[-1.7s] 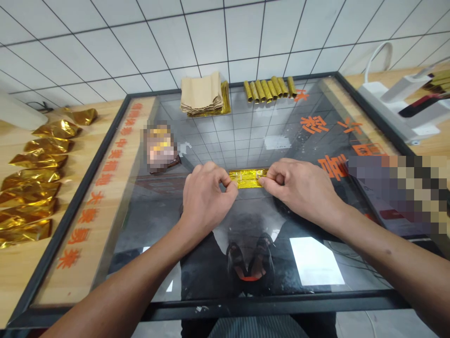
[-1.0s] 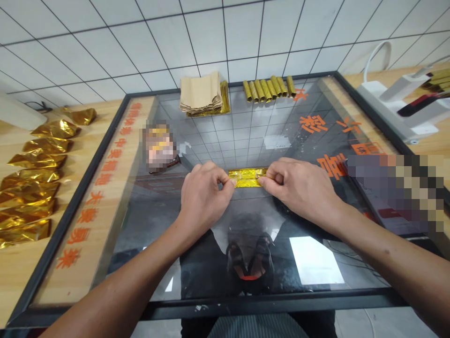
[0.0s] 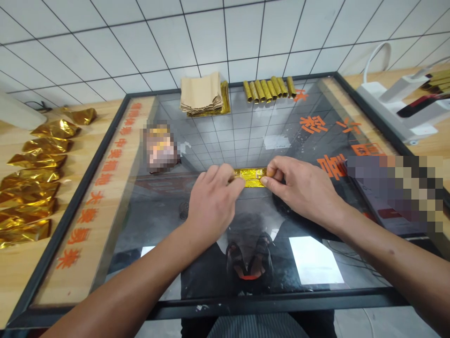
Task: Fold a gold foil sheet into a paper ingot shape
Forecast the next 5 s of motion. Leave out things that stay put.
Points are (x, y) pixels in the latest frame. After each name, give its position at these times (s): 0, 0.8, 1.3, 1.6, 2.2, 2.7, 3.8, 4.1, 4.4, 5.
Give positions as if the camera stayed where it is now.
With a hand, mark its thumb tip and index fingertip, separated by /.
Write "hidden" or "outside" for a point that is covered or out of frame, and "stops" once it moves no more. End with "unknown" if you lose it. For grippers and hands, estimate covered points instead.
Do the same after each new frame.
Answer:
folded gold foil sheet: (248, 177) (248, 177) (249, 177) (249, 178) (249, 178) (250, 179) (251, 176) (251, 177) (253, 185) (258, 186)
left hand: (232, 183)/(237, 190) (256, 207)/(251, 187) (257, 206)/(253, 188) (252, 208)/(250, 187) (244, 208)/(241, 189) (244, 208)/(240, 190) (231, 188)/(247, 183) (238, 187)/(244, 185) (246, 189)/(249, 189) (246, 190)/(250, 199)
right hand: (267, 179)/(271, 179) (271, 178)/(273, 178) (285, 192)/(261, 187) (284, 199)/(261, 192) (281, 200)/(261, 187) (280, 199)/(262, 187) (275, 169)/(262, 163) (267, 182)/(257, 180) (271, 183)/(258, 184) (272, 175)/(267, 178)

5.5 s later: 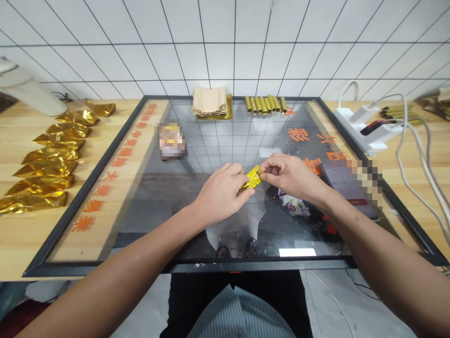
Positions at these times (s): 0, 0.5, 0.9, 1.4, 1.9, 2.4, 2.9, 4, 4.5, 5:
left hand: (251, 188)/(245, 191) (245, 185)/(244, 190) (247, 186)/(243, 192) (247, 186)/(244, 191) (247, 190)/(241, 193) (244, 190)/(240, 195) (232, 202)/(242, 192) (236, 189)/(238, 193) stops
right hand: (263, 174)/(262, 176) (262, 175)/(260, 177) (266, 179)/(261, 182) (263, 181)/(259, 182) (261, 181)/(256, 181) (259, 186)/(254, 186) (259, 186)/(255, 189) (257, 184)/(256, 188) (256, 182)/(258, 186) (257, 181)/(259, 186)

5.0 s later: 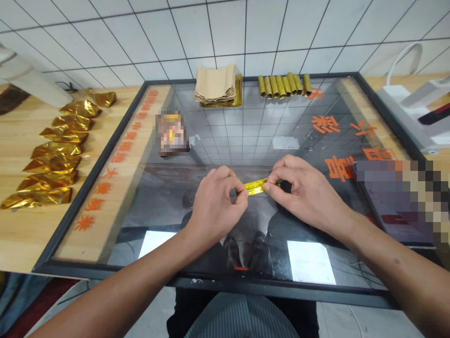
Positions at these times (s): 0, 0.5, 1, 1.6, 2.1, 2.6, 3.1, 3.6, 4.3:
left hand: (239, 192)/(242, 199) (244, 190)/(246, 194) (234, 186)/(240, 188) (234, 186)/(243, 193) (235, 186)/(242, 194) (235, 189)/(238, 199) (229, 206)/(247, 201) (228, 204)/(248, 200) (228, 201)/(248, 201)
right hand: (268, 184)/(271, 190) (271, 185)/(273, 191) (273, 177)/(267, 181) (277, 180)/(267, 188) (279, 181)/(269, 192) (278, 182)/(270, 192) (278, 188)/(267, 195) (288, 190)/(267, 185) (296, 186)/(269, 175)

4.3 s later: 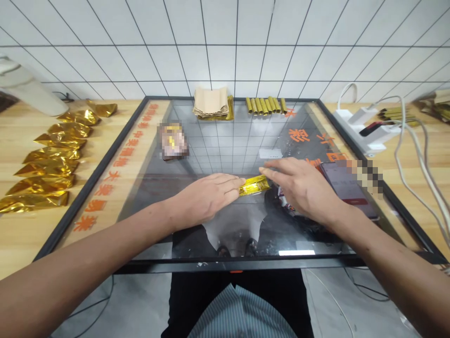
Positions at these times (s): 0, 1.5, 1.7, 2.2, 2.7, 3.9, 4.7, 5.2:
left hand: (226, 196)/(242, 196) (214, 201)/(237, 194) (219, 201)/(239, 192) (240, 195)/(241, 194) (234, 191)/(239, 194) (238, 188)/(240, 190) stops
right hand: (280, 181)/(259, 173) (282, 184)/(261, 175) (285, 184)/(263, 176) (267, 187)/(261, 189) (262, 184)/(263, 188) (262, 183)/(261, 186) (260, 180)/(261, 184) (259, 180)/(262, 184)

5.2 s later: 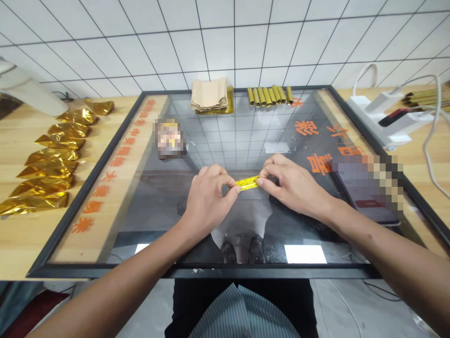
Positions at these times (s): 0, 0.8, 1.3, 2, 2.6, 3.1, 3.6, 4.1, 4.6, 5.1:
folded gold foil sheet: (247, 183) (248, 184) (247, 185) (247, 185) (246, 185) (247, 183) (255, 182) (258, 181) (260, 180) (243, 185)
left hand: (235, 187)/(235, 194) (233, 189)/(231, 195) (230, 191)/(231, 196) (228, 191)/(230, 196) (228, 189)/(234, 188) (233, 191)/(251, 187) (243, 205)/(251, 189) (242, 203)/(253, 193) (241, 202)/(253, 190) (218, 209)/(236, 196)
right hand: (261, 180)/(264, 184) (261, 180)/(266, 185) (260, 181)/(267, 184) (261, 181)/(266, 184) (261, 181)/(266, 183) (263, 179)/(269, 181) (263, 178)/(268, 180) (265, 170)/(268, 171) (274, 176)/(258, 172) (272, 193)/(252, 184)

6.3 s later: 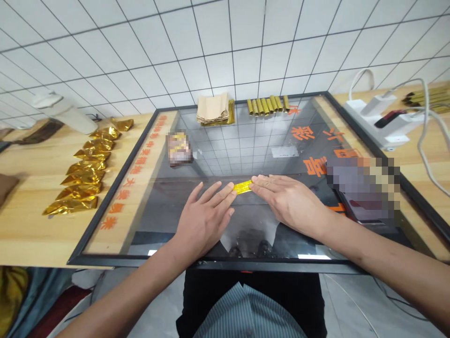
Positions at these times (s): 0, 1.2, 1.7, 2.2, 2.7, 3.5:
left hand: (229, 207)/(239, 195) (242, 189)/(239, 193) (238, 185)/(236, 192) stops
right hand: (266, 195)/(249, 189) (255, 187)/(252, 186) (254, 179)/(255, 186) (254, 177)/(259, 182) (255, 178)/(257, 178) (257, 181)/(254, 182)

